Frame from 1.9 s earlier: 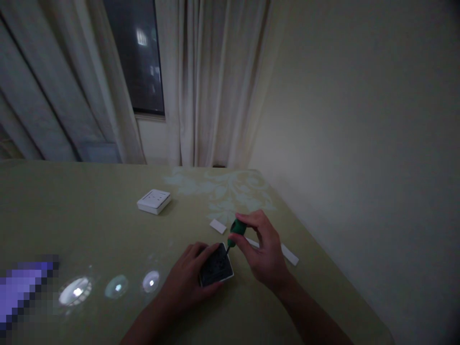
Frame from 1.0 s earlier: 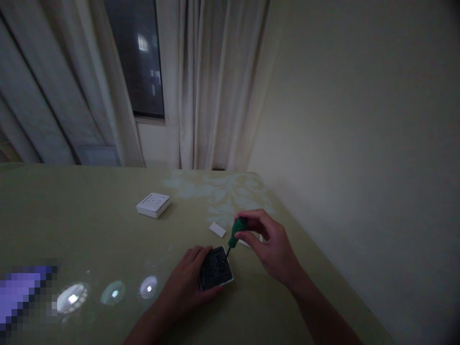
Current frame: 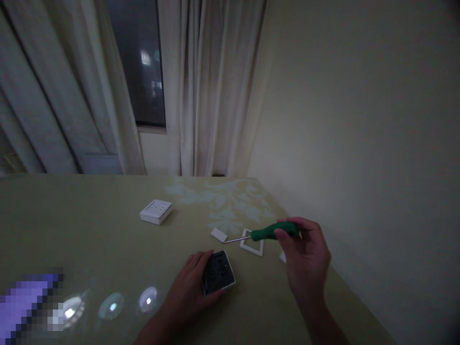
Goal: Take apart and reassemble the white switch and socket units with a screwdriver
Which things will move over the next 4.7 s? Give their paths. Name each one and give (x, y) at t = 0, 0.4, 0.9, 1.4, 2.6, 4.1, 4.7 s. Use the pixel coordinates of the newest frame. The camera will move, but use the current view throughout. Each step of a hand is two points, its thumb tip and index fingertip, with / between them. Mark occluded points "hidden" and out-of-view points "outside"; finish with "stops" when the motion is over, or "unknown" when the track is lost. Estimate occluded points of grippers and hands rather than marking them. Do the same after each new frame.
green-handled screwdriver: (266, 233) (269, 284) (264, 285) stops
white switch box with dark mechanism: (218, 273) (216, 276) (216, 276) (218, 275) (216, 280) (218, 271) (208, 261)
white switch rocker: (283, 257) (283, 257) (283, 257) (288, 258) (219, 251) (220, 244) (204, 246)
left hand: (217, 289)/(215, 252) (212, 295)/(216, 257) (208, 292)/(213, 277) (215, 296)/(216, 265) (209, 303)/(209, 262) (218, 275)/(214, 253) (208, 263)/(200, 243)
right hand: (274, 228)/(284, 223) (271, 290)/(281, 297) (260, 297)/(260, 289) (287, 263)/(282, 257) (216, 303)/(213, 261) (215, 276)/(216, 257) (220, 238)/(218, 232)

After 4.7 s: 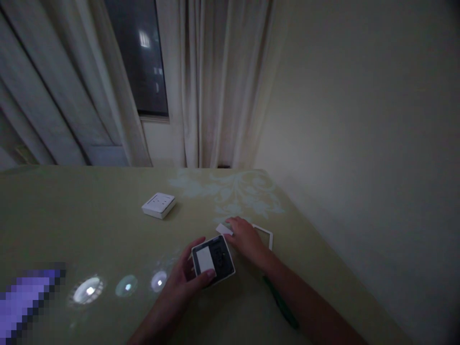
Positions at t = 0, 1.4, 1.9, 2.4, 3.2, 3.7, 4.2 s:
white switch box with dark mechanism: (213, 262) (205, 263) (207, 262) (200, 259) (207, 264) (210, 270) (210, 272)
white switch rocker: (206, 261) (205, 269) (207, 275) (202, 266) (208, 277) (210, 284) (208, 285)
white switch rocker: (224, 230) (214, 256) (209, 263) (225, 252) (214, 263) (216, 266) (215, 266)
left hand: (213, 265)/(204, 240) (207, 257)/(198, 251) (210, 261)/(202, 246) (210, 260)/(199, 239) (209, 260)/(200, 248) (209, 263)/(205, 252) (207, 264)/(205, 253)
right hand: (227, 235)/(224, 228) (218, 268)/(216, 255) (220, 275)/(208, 249) (229, 250)/(234, 247) (215, 257)/(226, 252) (214, 263)/(214, 256) (212, 264)/(215, 263)

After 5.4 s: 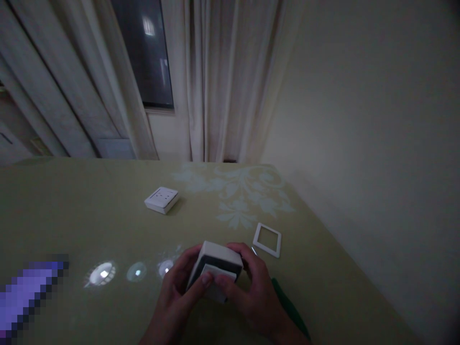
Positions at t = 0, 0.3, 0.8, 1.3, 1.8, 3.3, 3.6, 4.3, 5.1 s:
white switch box with dark mechanism: (215, 269) (212, 269) (214, 269) (214, 267) (206, 270) (229, 285) (224, 276) (214, 260) (210, 260)
white switch rocker: (213, 291) (207, 288) (212, 289) (212, 286) (193, 269) (221, 288) (218, 283) hidden hidden
white switch rocker: (218, 273) (209, 268) (216, 269) (215, 265) (206, 263) (235, 281) (233, 277) hidden hidden
white square switch frame: (267, 240) (267, 240) (267, 240) (267, 240) (267, 237) (229, 284) (225, 279) (218, 268) (219, 262)
left hand: (207, 269)/(204, 248) (202, 262)/(203, 248) (206, 263)/(203, 247) (206, 260)/(204, 247) (206, 256)/(202, 248) (221, 277)/(216, 247) (215, 272)/(212, 245) (210, 277)/(203, 245) (199, 263)/(198, 236)
right hand: (217, 279)/(222, 252) (224, 279)/(224, 245) (224, 272)/(226, 247) (225, 266)/(225, 245) (265, 239)/(269, 225) (231, 255)/(228, 243) (234, 249)/(226, 243) (225, 262)/(225, 240) (210, 292)/(220, 242)

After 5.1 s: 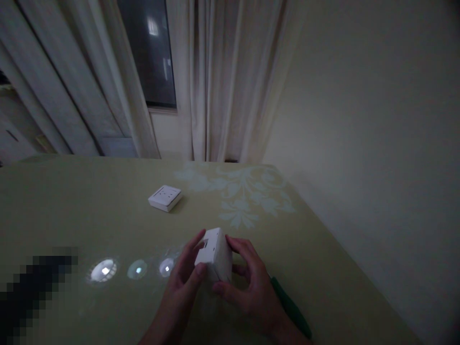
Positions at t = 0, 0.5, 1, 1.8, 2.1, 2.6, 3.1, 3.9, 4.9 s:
white switch box with dark mechanism: (213, 257) (213, 260) (214, 261) (212, 264) (210, 262) (210, 265) (205, 269) (208, 278) (227, 271)
white switch rocker: hidden hidden hidden hidden (208, 257) (202, 253) (199, 259) hidden (219, 267)
white switch rocker: hidden hidden hidden hidden (219, 250) (215, 250) (214, 255) hidden (235, 265)
white square switch frame: (223, 259) (222, 262) (223, 263) (217, 261) (213, 255) (210, 255) (205, 258) (208, 263) (227, 269)
left hand: (203, 259)/(202, 234) (206, 266)/(205, 237) (205, 265)/(204, 239) (191, 246)/(200, 235) (191, 247)/(209, 243) (197, 251)/(210, 247) (197, 252)/(210, 250) (191, 244)/(212, 242) (227, 295)/(219, 239)
right hand: (214, 288)/(223, 240) (218, 293)/(222, 242) (219, 297)/(222, 242) (212, 308)/(226, 236) (212, 288)/(224, 240) (214, 283)/(223, 246) (219, 289)/(222, 250) (223, 293)/(221, 258) (232, 307)/(224, 245)

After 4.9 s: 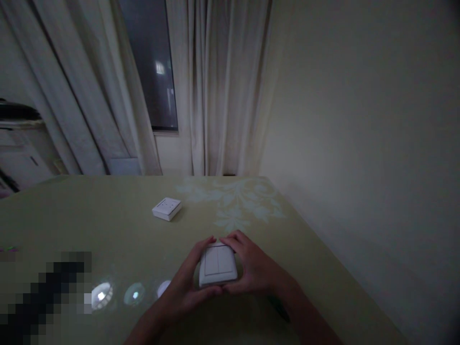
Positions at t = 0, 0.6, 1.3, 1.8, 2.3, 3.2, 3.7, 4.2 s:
white switch box with dark mechanism: (218, 265) (270, 220) stops
white square switch frame: (218, 263) (272, 217) stops
white square socket frame: (167, 206) (166, 206) (184, 222) (201, 259) (224, 233) (209, 234) stops
dark socket module with white face: (167, 206) (166, 206) (183, 222) (202, 261) (208, 271) (208, 276) (208, 267) (211, 254)
white socket back box: (167, 214) (167, 212) (187, 229) (203, 273) (210, 288) (207, 284) stops
left hand: (218, 285)/(211, 239) (182, 200)/(172, 197) (185, 232)/(178, 218) (202, 274)/(201, 251) (205, 288)/(208, 256) (205, 293)/(208, 269) (202, 276)/(206, 268) (200, 253)/(204, 248)
right hand: (222, 295)/(216, 243) (268, 224)/(271, 212) (266, 227)/(271, 202) (205, 294)/(206, 241) (230, 238)/(226, 238) (210, 305)/(208, 259) (216, 268)/(209, 267) (218, 244)/(223, 263)

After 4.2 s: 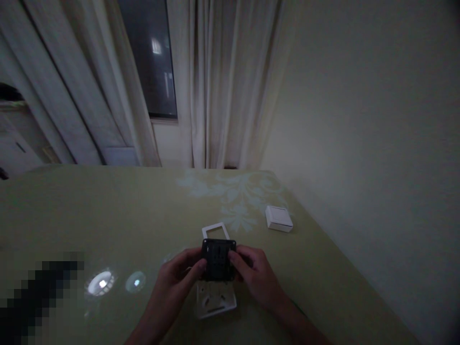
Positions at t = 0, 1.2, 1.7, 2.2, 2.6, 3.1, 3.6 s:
dark socket module with white face: (218, 260) (216, 259) (214, 267) (210, 268) (206, 270) (187, 241) (181, 237)
small metal screw: hidden hidden hidden hidden (220, 265) (232, 242) (217, 235)
left hand: (207, 260)/(210, 252) (202, 252)/(204, 261) (205, 259)/(208, 251) (204, 259)/(211, 254) (202, 261)/(207, 255) (180, 239)/(179, 237) (174, 236)/(175, 235)
right hand: (227, 249)/(231, 269) (225, 250)/(226, 261) (228, 252)/(226, 262) (224, 265)/(225, 260) (223, 261)/(227, 258) (238, 247)/(230, 246) (212, 278)/(211, 277)

